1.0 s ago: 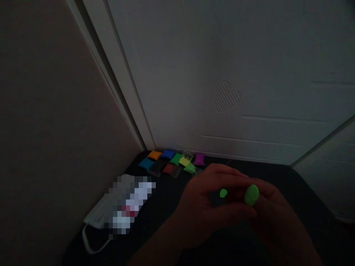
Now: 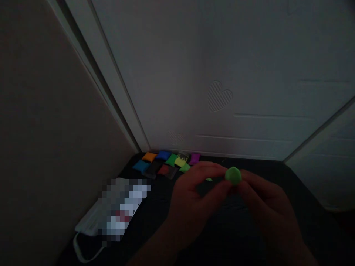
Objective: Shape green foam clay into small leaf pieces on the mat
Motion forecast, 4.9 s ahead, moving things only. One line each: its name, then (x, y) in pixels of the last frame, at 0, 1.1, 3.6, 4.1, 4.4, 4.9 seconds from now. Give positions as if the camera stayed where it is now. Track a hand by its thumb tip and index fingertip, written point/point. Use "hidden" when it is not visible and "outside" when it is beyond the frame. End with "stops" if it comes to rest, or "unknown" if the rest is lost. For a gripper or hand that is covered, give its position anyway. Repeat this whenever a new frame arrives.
green foam clay piece: (233, 176) (231, 184) hidden hidden hidden (239, 183)
left hand: (228, 185)/(233, 175) (218, 187)/(230, 173) unknown
right hand: (233, 185)/(224, 178) (237, 199)/(238, 185) unknown

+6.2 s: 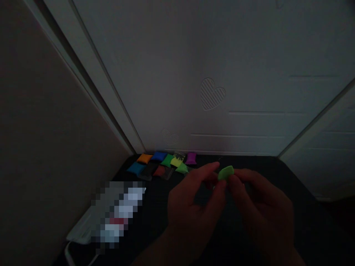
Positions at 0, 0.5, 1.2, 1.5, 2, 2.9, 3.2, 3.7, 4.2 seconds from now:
green foam clay piece: (225, 173) (225, 174) (234, 194) (237, 199) (237, 199) (225, 180) (226, 182) (242, 197) (232, 186)
left hand: (220, 188)/(220, 167) (218, 186)/(221, 172) (231, 198)/(237, 188) (238, 208)/(244, 194) (241, 210)/(248, 199) (217, 189)/(222, 179) (218, 190)/(226, 181) (234, 204)/(240, 191) (223, 196)/(230, 183)
right hand: (230, 182)/(226, 178) (230, 187)/(228, 177) (235, 209)/(243, 192) (237, 212)/(247, 195) (243, 211)/(246, 196) (231, 195)/(232, 184) (231, 196)/(231, 182) (247, 198)/(241, 190) (234, 196)/(236, 185)

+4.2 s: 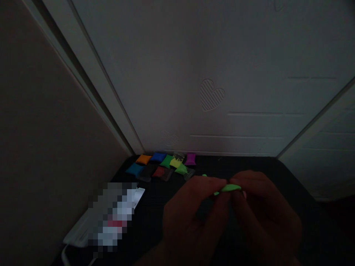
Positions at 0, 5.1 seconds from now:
green foam clay piece: (231, 188) (196, 193)
left hand: (221, 198)/(228, 185) (196, 194)/(196, 192)
right hand: (232, 198)/(234, 188) (220, 240)/(221, 243)

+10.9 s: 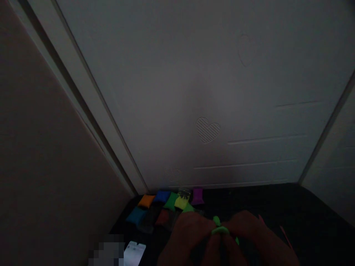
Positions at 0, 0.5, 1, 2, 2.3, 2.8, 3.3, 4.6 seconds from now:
green foam clay piece: hidden (229, 241) (232, 248) (230, 251) (232, 250) (232, 250) (231, 248) outside

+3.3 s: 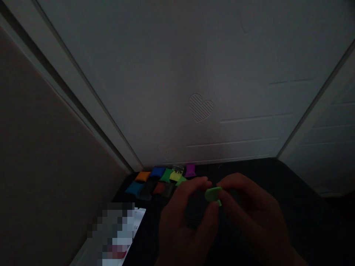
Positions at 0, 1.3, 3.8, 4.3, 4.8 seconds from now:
green foam clay piece: (213, 194) (223, 220) (221, 245) (221, 236) (220, 234)
left hand: (210, 202)/(209, 185) (207, 219)/(214, 216) unknown
right hand: (221, 197)/(218, 191) (229, 219)/(228, 217) (244, 255)/(228, 240) (238, 232)/(227, 219) (238, 241)/(226, 228)

